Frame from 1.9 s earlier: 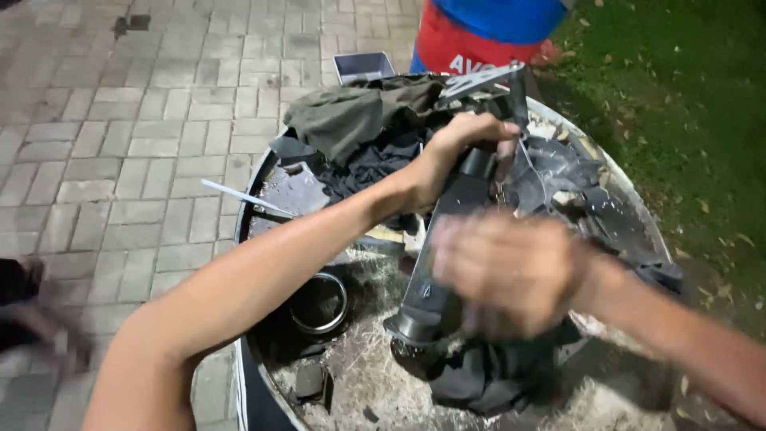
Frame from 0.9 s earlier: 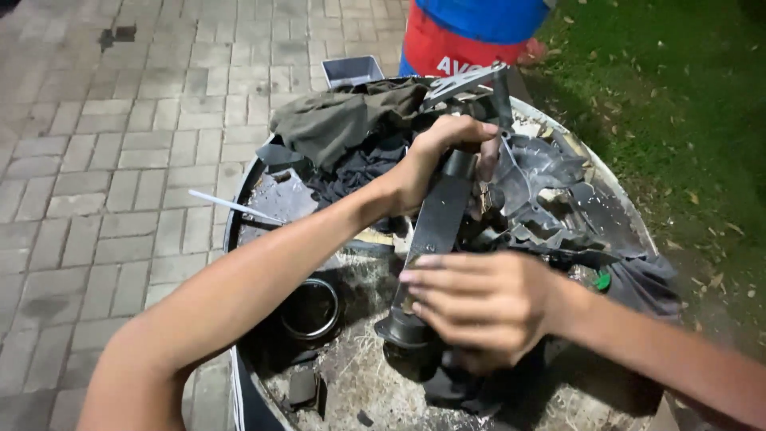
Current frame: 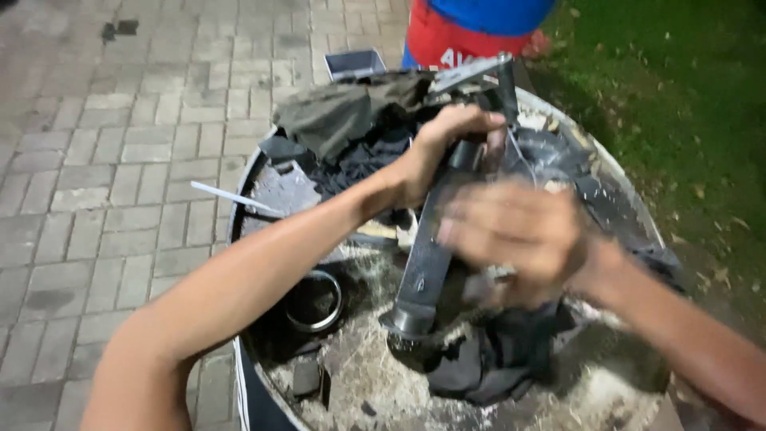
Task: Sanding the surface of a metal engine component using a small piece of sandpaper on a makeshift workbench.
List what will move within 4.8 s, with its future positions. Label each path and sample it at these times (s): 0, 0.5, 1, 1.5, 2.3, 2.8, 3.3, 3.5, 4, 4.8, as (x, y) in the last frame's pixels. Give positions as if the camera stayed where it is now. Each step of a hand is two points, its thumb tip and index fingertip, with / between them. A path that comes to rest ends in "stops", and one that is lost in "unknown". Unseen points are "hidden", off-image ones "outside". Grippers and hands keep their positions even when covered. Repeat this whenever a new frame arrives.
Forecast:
small yellowish piece of sandpaper: hidden hidden hidden hidden (481, 226) (540, 180) (500, 187) (485, 194) (486, 193) (499, 186)
left hand: (497, 117)/(491, 157) (496, 115)/(491, 151) (495, 116)/(491, 157) (499, 114)/(493, 153) (499, 117)/(493, 160) (508, 119)/(496, 166) (513, 122)/(487, 170) (513, 125)/(486, 172) (508, 115)/(480, 164) (503, 120)/(479, 164)
right hand: (462, 308)/(432, 256) (451, 326)/(435, 282) (451, 343)/(432, 297) (456, 329)/(436, 288) (497, 242)/(481, 240) (548, 178)/(550, 178) (514, 188)/(507, 186) (507, 193)/(499, 193) (503, 191)/(505, 187) (510, 184)/(507, 182)

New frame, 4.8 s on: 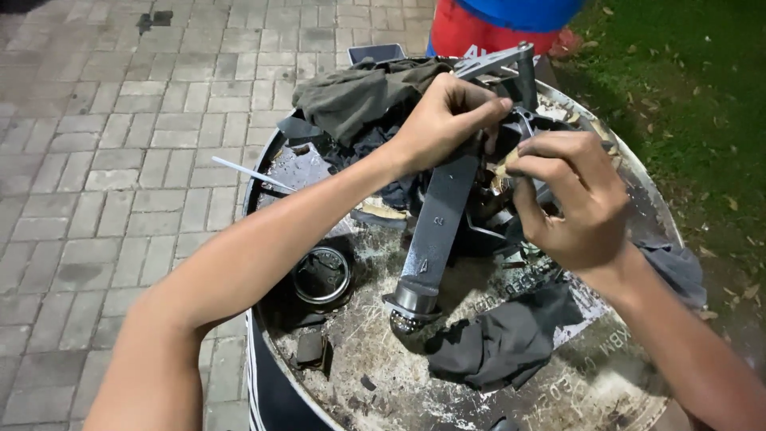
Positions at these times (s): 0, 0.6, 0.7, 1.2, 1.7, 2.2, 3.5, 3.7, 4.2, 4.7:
dark grey metal engine bracket: (438, 223) (436, 220) (434, 218) (435, 210) (437, 213) (438, 214) (435, 210) (435, 209) (437, 211) (436, 201)
small yellowish piece of sandpaper: (506, 166) (464, 216) (455, 228) (430, 244) (432, 250) (438, 233) (426, 252) (426, 252) (422, 245) (431, 224)
right hand: (518, 165)/(514, 163) (468, 249)/(456, 233) (458, 257)/(444, 245) (432, 281)/(424, 273) (437, 285)/(424, 273) (432, 284)/(426, 276) (453, 249)/(441, 239) (453, 261)/(434, 258) (442, 300)/(421, 280) (448, 281)/(429, 262)

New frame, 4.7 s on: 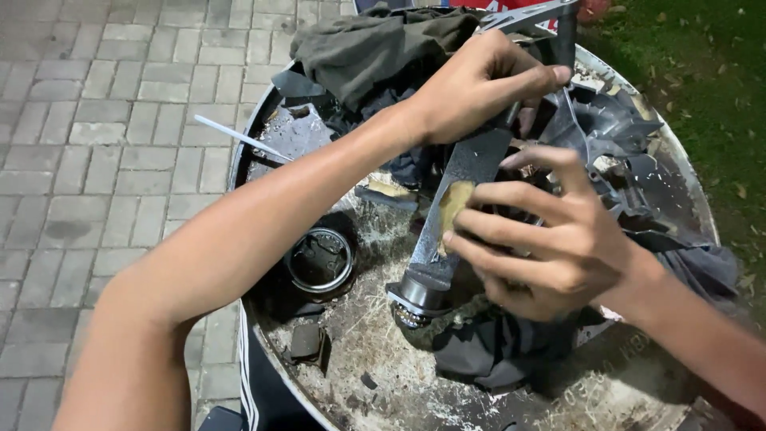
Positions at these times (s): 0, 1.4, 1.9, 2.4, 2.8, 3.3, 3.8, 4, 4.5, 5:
dark grey metal engine bracket: (460, 182) (463, 190) (463, 184) (462, 191) (462, 190) (461, 196) stops
small yellowish piece of sandpaper: (454, 211) (453, 225) (413, 239) (424, 240) (423, 241) (427, 255) (438, 262) (430, 264) (399, 259) (416, 270)
left hand: (573, 74)/(526, 131) (576, 74)/(531, 129) (576, 70)/(527, 129) (574, 71)/(525, 130) (573, 71)/(527, 131) (573, 70)/(525, 131) (575, 70)/(523, 131) (575, 71)/(524, 133) (572, 72)/(522, 129) (574, 75)/(492, 90)
right hand: (470, 279)/(448, 255) (467, 299)/(468, 283) (471, 319)/(427, 279) (458, 290)/(434, 268) (444, 279)/(432, 258) (466, 315)/(426, 270) (475, 283)/(443, 261) (464, 292)/(436, 271) (470, 371)/(407, 264) (516, 365)/(435, 277)

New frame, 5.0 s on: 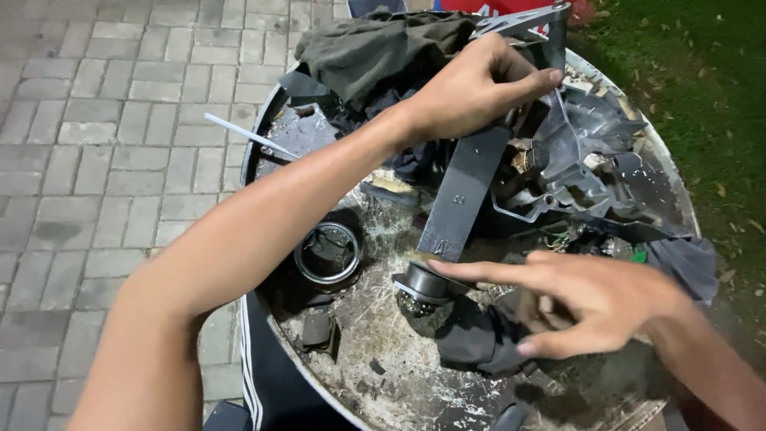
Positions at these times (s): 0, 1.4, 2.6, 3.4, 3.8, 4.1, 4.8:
small yellowish piece of sandpaper: (421, 259) (430, 261) (411, 253) (420, 257) (427, 259) (401, 251) (404, 256)
right hand: (516, 341)/(438, 266) (512, 341)/(443, 269) (495, 349)/(428, 255) (503, 332)/(429, 262) (504, 320)/(433, 265) (481, 332)/(404, 251) (485, 327)/(405, 252)

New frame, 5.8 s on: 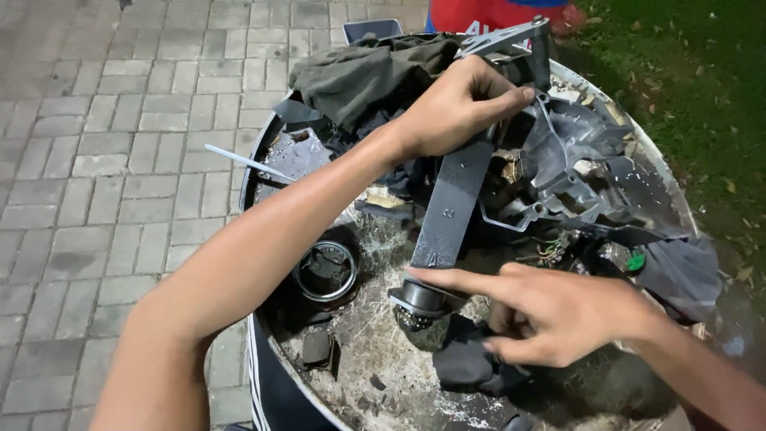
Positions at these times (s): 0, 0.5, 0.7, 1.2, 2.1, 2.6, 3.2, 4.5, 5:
small yellowish piece of sandpaper: (415, 275) (423, 281) (400, 272) (420, 282) (412, 276) (404, 272) (433, 285) (448, 287) (428, 283)
right hand: (494, 340)/(411, 268) (508, 348)/(432, 276) (479, 347)/(405, 265) (495, 346)/(410, 269) (489, 338)/(412, 274) (478, 344)/(403, 269) (492, 349)/(430, 278) (477, 312)/(436, 278) (460, 303)/(417, 274)

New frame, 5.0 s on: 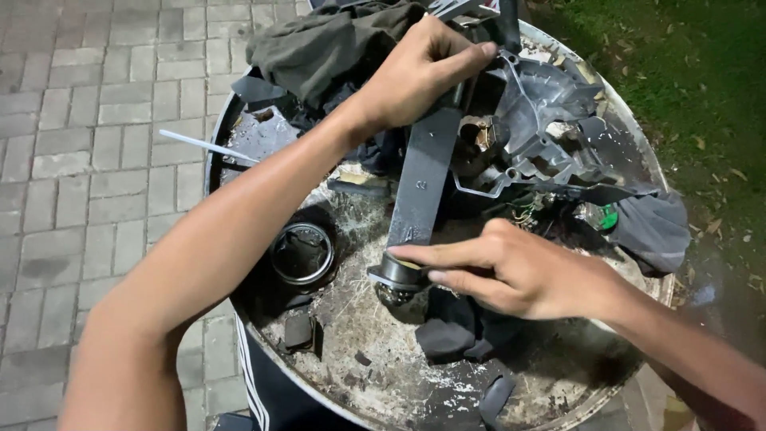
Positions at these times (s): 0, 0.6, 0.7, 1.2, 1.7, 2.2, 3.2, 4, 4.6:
small yellowish piece of sandpaper: (406, 261) (428, 238) (435, 222) hidden hidden hidden hidden hidden hidden
right hand: (439, 278)/(394, 253) (442, 252)/(404, 237) (450, 257)/(411, 225) (453, 246)/(399, 223) (440, 248)/(400, 198) (437, 347)/(378, 229) (419, 277)/(385, 213) (417, 251)/(396, 185) (421, 253)/(407, 178)

